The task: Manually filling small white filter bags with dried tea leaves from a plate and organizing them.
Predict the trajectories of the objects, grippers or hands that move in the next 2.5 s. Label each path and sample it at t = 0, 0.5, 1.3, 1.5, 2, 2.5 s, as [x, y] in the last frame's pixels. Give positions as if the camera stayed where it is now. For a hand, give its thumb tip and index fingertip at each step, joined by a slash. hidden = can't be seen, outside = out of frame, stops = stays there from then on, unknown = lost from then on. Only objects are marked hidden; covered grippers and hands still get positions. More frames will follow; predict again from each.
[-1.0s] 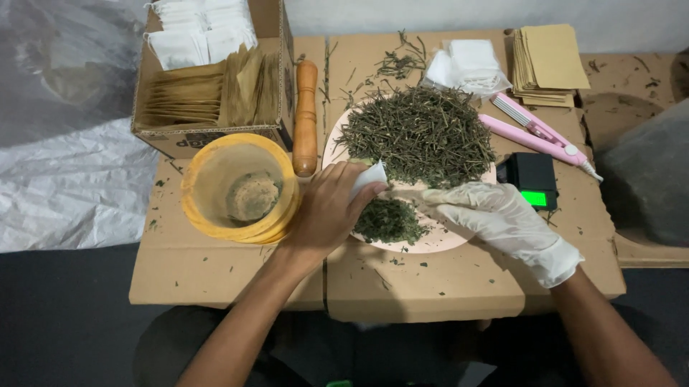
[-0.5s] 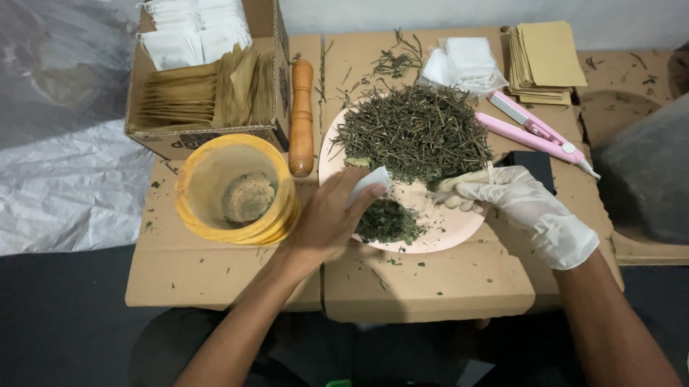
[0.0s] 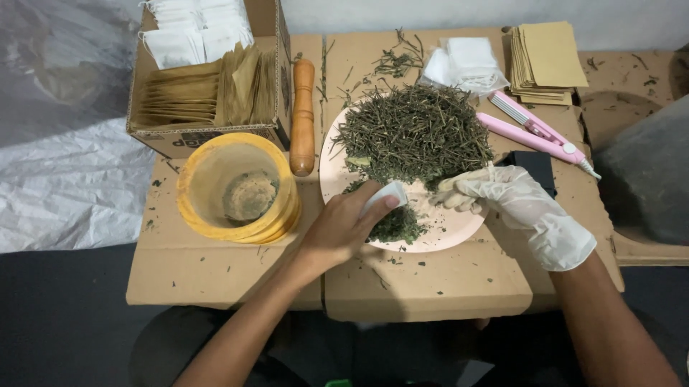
small white filter bag: [388, 195] [385, 194] [393, 202] [397, 204] [394, 207] [390, 205]
left hand: [391, 202]/[383, 213] [394, 200]/[381, 213] [402, 219]/[393, 195] [410, 230]/[395, 200] [411, 231]/[400, 196] [409, 222]/[395, 192]
right hand: [453, 185]/[449, 184] [472, 182]/[455, 183] [473, 174]/[460, 170] [452, 186]/[446, 181] [457, 193]/[444, 194] [456, 218]/[448, 208]

